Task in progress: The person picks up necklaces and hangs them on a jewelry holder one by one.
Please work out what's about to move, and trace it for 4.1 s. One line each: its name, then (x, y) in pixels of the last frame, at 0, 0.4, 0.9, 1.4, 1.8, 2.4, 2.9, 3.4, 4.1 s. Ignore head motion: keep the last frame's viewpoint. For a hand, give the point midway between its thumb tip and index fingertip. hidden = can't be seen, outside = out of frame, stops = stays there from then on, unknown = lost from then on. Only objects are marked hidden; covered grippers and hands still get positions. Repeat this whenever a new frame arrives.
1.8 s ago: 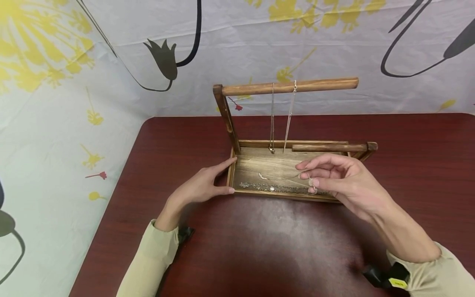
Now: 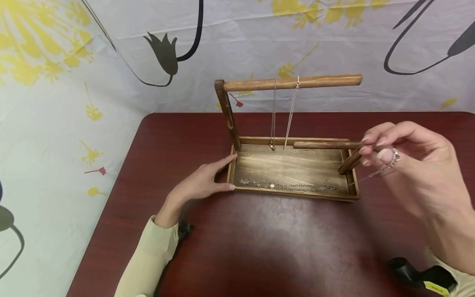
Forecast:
thin chain necklace with small curved pendant: (360, 167) (379, 163) (395, 155) (405, 144) (407, 133) (401, 120) (397, 108) (378, 105) (358, 101)
right hand: (382, 150) (406, 142) (423, 130) (443, 113) (441, 105) (430, 92) (431, 75) (413, 68) (386, 66)

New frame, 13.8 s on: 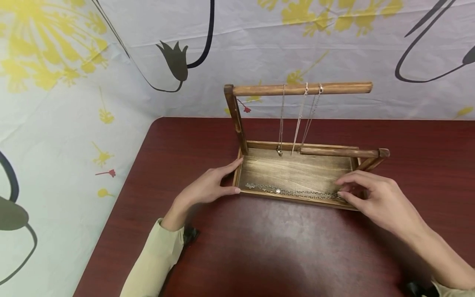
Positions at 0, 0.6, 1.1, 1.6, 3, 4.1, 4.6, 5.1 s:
right hand: (342, 190) (338, 189) (331, 190) (326, 190) (319, 191) (317, 189) stops

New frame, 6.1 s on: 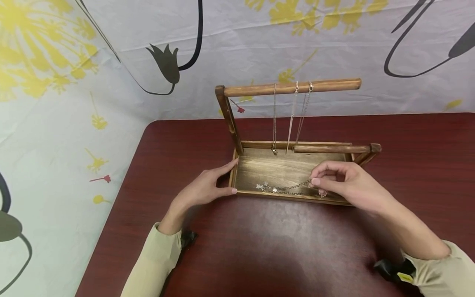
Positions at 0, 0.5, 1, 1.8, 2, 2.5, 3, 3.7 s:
thick silver link necklace with charms: (295, 189) (301, 186) (311, 183) (328, 173) (329, 171) (339, 166) (344, 165) (365, 155)
right hand: (317, 182) (321, 177) (329, 173) (345, 157) (347, 155) (355, 150) (365, 145) (396, 135)

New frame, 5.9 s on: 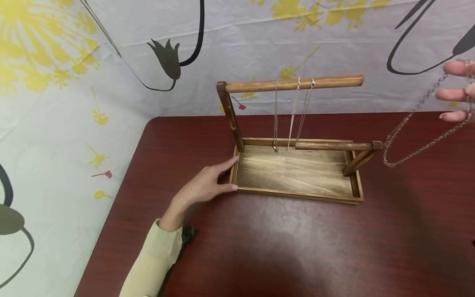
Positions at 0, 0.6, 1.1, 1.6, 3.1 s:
thick silver link necklace with charms: hidden hidden (395, 102) (387, 101) (335, 107)

